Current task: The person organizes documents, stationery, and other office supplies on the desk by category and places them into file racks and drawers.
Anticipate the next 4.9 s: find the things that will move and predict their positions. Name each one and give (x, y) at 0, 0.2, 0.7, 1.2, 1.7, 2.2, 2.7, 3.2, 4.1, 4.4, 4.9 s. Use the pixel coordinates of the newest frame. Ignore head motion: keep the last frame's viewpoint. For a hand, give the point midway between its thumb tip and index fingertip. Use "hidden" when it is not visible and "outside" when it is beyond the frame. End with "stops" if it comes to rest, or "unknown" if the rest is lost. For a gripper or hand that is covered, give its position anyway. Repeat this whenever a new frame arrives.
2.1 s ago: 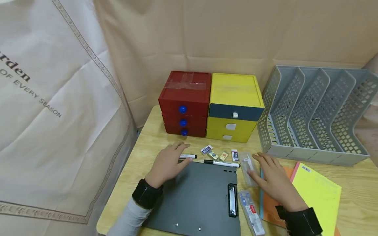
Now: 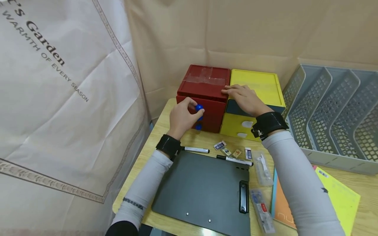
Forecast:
red drawer with blue knob: (201, 107) (200, 108) (199, 114) stops
white marker with black cap: (194, 149) (194, 149) (194, 149) (194, 149) (194, 149) (185, 144) (177, 142) (145, 125) (189, 107) (189, 104) (194, 111)
left hand: (200, 108) (199, 113) (196, 122) (190, 143) (185, 147) (179, 146) (169, 142) (135, 129) (178, 107) (179, 103) (186, 107)

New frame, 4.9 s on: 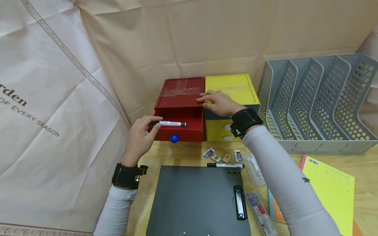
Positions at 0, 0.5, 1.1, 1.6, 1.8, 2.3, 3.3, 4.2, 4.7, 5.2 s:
white marker with black cap: (226, 165) (226, 165) (226, 165) (226, 165) (226, 165) (226, 165) (226, 165) (226, 164) (226, 165) (219, 169)
left hand: (162, 121) (168, 123) (169, 124) (170, 124) (171, 123) (192, 141) (214, 167) (216, 165) (218, 166) (210, 169)

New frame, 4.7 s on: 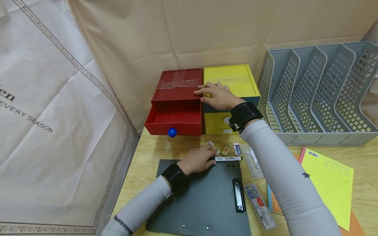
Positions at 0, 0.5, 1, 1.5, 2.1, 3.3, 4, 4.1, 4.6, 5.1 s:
white marker with black cap: (224, 159) (218, 163) (203, 162) (188, 147) (170, 118) (171, 114) (177, 116) (177, 117) (178, 120) (179, 121)
left hand: (217, 161) (209, 163) (197, 159) (180, 146) (160, 118) (165, 113) (169, 118) (170, 118) stops

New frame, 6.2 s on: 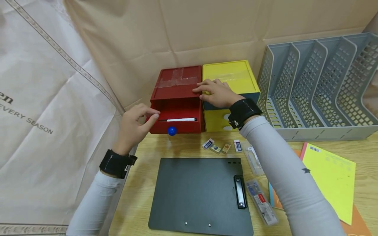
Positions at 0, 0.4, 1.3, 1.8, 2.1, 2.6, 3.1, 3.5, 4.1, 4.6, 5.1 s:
red drawer with blue knob: (174, 122) (174, 122) (174, 121) (174, 121) (174, 121) (175, 121) (174, 121) (175, 120) (175, 120) (176, 115) (177, 110)
left hand: (160, 115) (168, 131) (175, 132) (175, 131) (175, 131) (175, 131) (175, 130) (175, 130) (175, 129) (177, 122) (178, 115)

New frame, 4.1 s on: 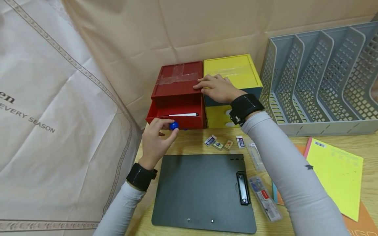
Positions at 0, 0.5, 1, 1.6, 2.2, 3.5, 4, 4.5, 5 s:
red drawer with blue knob: (175, 117) (177, 112) (178, 108) (178, 102) stops
red drawer with blue knob: hidden (188, 116) (188, 116) (188, 116) (188, 116) (183, 114) (183, 116) (181, 122) (181, 127)
left hand: (176, 126) (178, 119) (179, 112) (180, 104) (180, 104) (183, 120) (183, 124) (182, 134) (181, 142)

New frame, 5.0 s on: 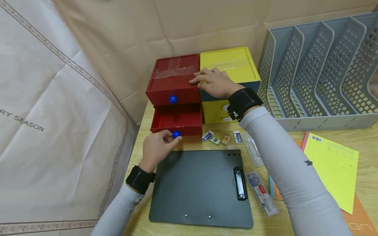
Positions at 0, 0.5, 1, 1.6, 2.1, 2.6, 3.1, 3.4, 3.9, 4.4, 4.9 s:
white eraser with blue sleeve: (208, 136) (208, 136) (208, 136) (208, 136) (208, 136) (208, 136) (205, 139) (206, 139) (207, 139) (205, 140) (201, 151)
left hand: (177, 139) (177, 140) (177, 140) (178, 145) (198, 151) (211, 149) (207, 150) (207, 149) (207, 141) (202, 147) (198, 151)

